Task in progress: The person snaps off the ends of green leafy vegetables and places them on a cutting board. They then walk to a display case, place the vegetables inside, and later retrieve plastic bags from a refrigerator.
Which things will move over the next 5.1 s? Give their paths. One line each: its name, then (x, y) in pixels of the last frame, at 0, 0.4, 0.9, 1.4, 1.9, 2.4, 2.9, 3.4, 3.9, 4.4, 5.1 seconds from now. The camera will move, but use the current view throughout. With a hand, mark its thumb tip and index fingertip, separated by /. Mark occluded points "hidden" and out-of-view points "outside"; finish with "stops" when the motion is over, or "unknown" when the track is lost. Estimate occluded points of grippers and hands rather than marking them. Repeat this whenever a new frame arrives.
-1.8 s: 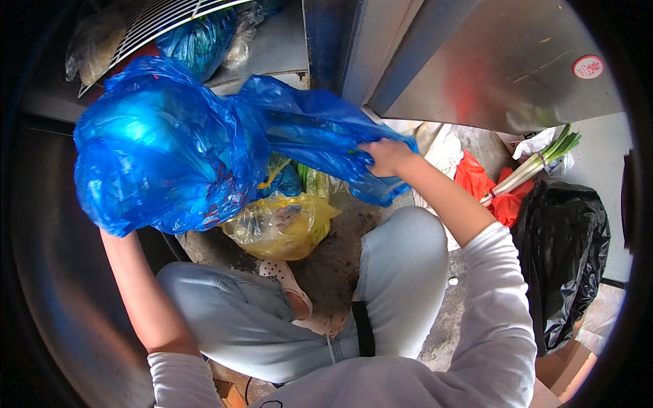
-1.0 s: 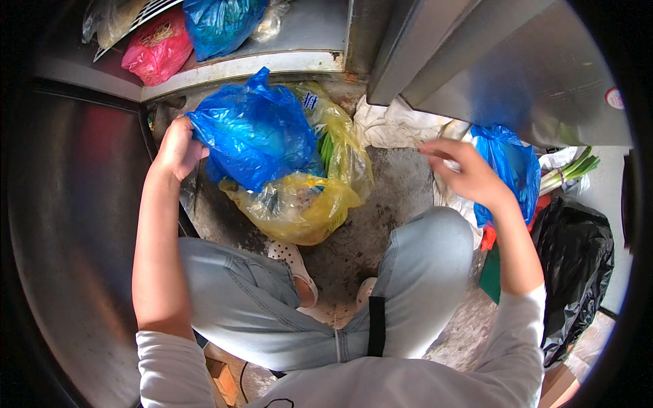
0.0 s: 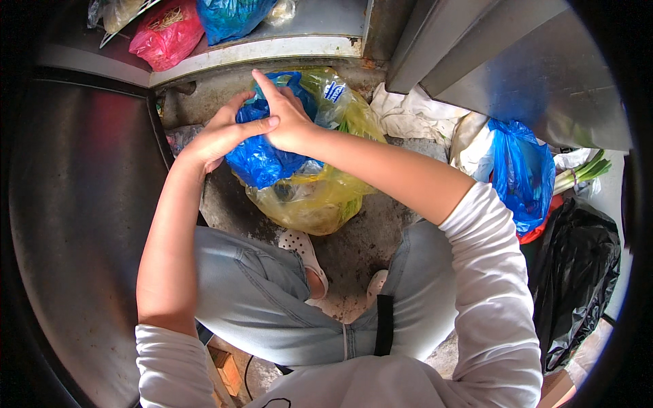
blue plastic bag: (265, 148) (264, 146) (280, 164) (254, 145) (253, 149) (253, 127) (267, 127) (307, 147) (253, 82) (252, 98) (200, 71)
loose baby napa cabbage: hidden (293, 137) (325, 115) (342, 144) (324, 162) stops
baby cabbage in printed clear packaging: hidden hidden (282, 145) hidden hidden hidden hidden (316, 96) (351, 19) (398, 5) (321, 141)
left hand: (267, 119)/(253, 103) (243, 137)/(263, 121) (242, 179)/(253, 109) (204, 140)/(212, 106) (206, 139)/(218, 109) (214, 87)/(218, 86) (236, 118)/(219, 78) (230, 139)/(236, 103) (172, 113)/(165, 108) (166, 130)/(166, 130) (142, 93)/(150, 83)
right hand: (261, 131)/(268, 73) (286, 152)/(297, 121) (330, 110)/(321, 94) (342, 135)/(335, 127) (320, 130)/(329, 133) (264, 139)/(269, 130) (266, 137)/(262, 116) (340, 110)/(308, 59) (381, 40)/(382, 3) (408, 39)/(428, 4) (354, 147)/(326, 110)

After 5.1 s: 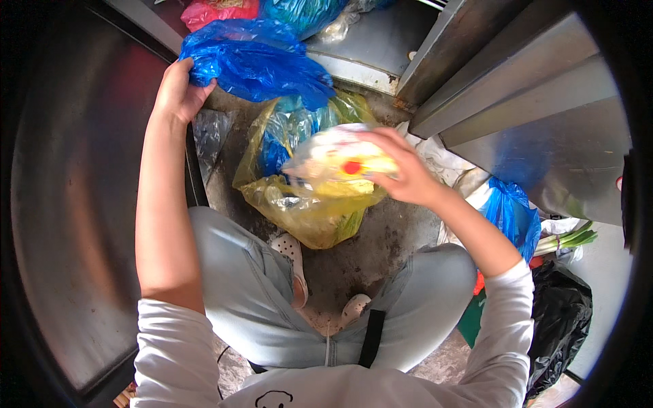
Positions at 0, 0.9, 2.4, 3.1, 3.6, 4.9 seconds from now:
blue plastic bag: (255, 61) (486, 203) hidden hidden hidden hidden
baby cabbage in printed clear packaging: (342, 161) (247, 159) (247, 159) (247, 144) (287, 105) (350, 162)
large yellow plastic bag: (309, 194) (309, 194) (309, 194) (297, 158) (317, 174) (330, 167)
left hand: (193, 61)/(203, 54) (369, 158)/(380, 140) (266, 134)/(264, 136) (247, 159)/(239, 132) (264, 97)/(287, 92) (341, 176)/(340, 149)
right hand: (376, 175)/(364, 136) (499, 235)/(507, 228) (599, 295)/(604, 282) (341, 179)/(340, 175) (317, 242)/(316, 225) (371, 193)/(365, 175)

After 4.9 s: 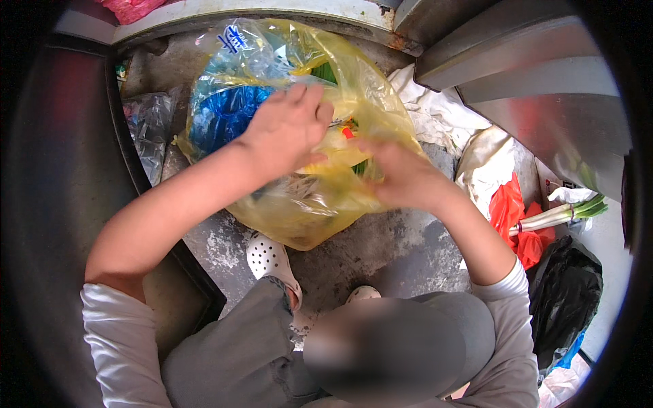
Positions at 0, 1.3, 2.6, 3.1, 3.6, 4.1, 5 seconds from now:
baby cabbage in printed clear packaging: (332, 131) (338, 99) stops
large yellow plastic bag: (301, 148) (312, 157) (303, 196) (303, 202) (303, 199) (309, 202) (317, 206)
bunch of green chives: (332, 87) (332, 87) (332, 87) (332, 87) (332, 87) (323, 154) (327, 155)
left hand: (321, 154)/(314, 113) (317, 174)/(338, 162) (304, 227)/(281, 214) (271, 239)/(296, 238) (276, 249)/(287, 241) (285, 263)/(300, 246) (296, 269)/(307, 251)
right hand: (368, 174)/(357, 148) (364, 113)/(359, 73) (357, 238)/(355, 228) (368, 266)/(345, 251) (334, 195)/(308, 187) (335, 208)/(309, 203) (328, 205)/(306, 194)

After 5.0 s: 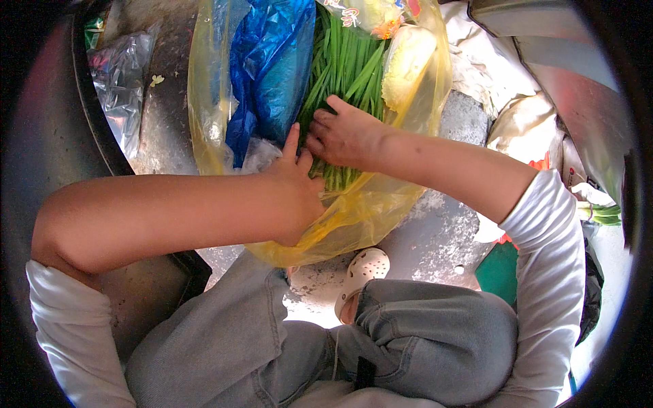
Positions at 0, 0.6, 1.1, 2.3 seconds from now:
left hand: (295, 236)/(310, 210) (293, 229)/(308, 207) (291, 226)/(306, 208) (299, 221)/(311, 203)
right hand: (339, 153)/(312, 138) (346, 142)/(322, 137) (333, 163)/(326, 157) (345, 148)/(340, 146)

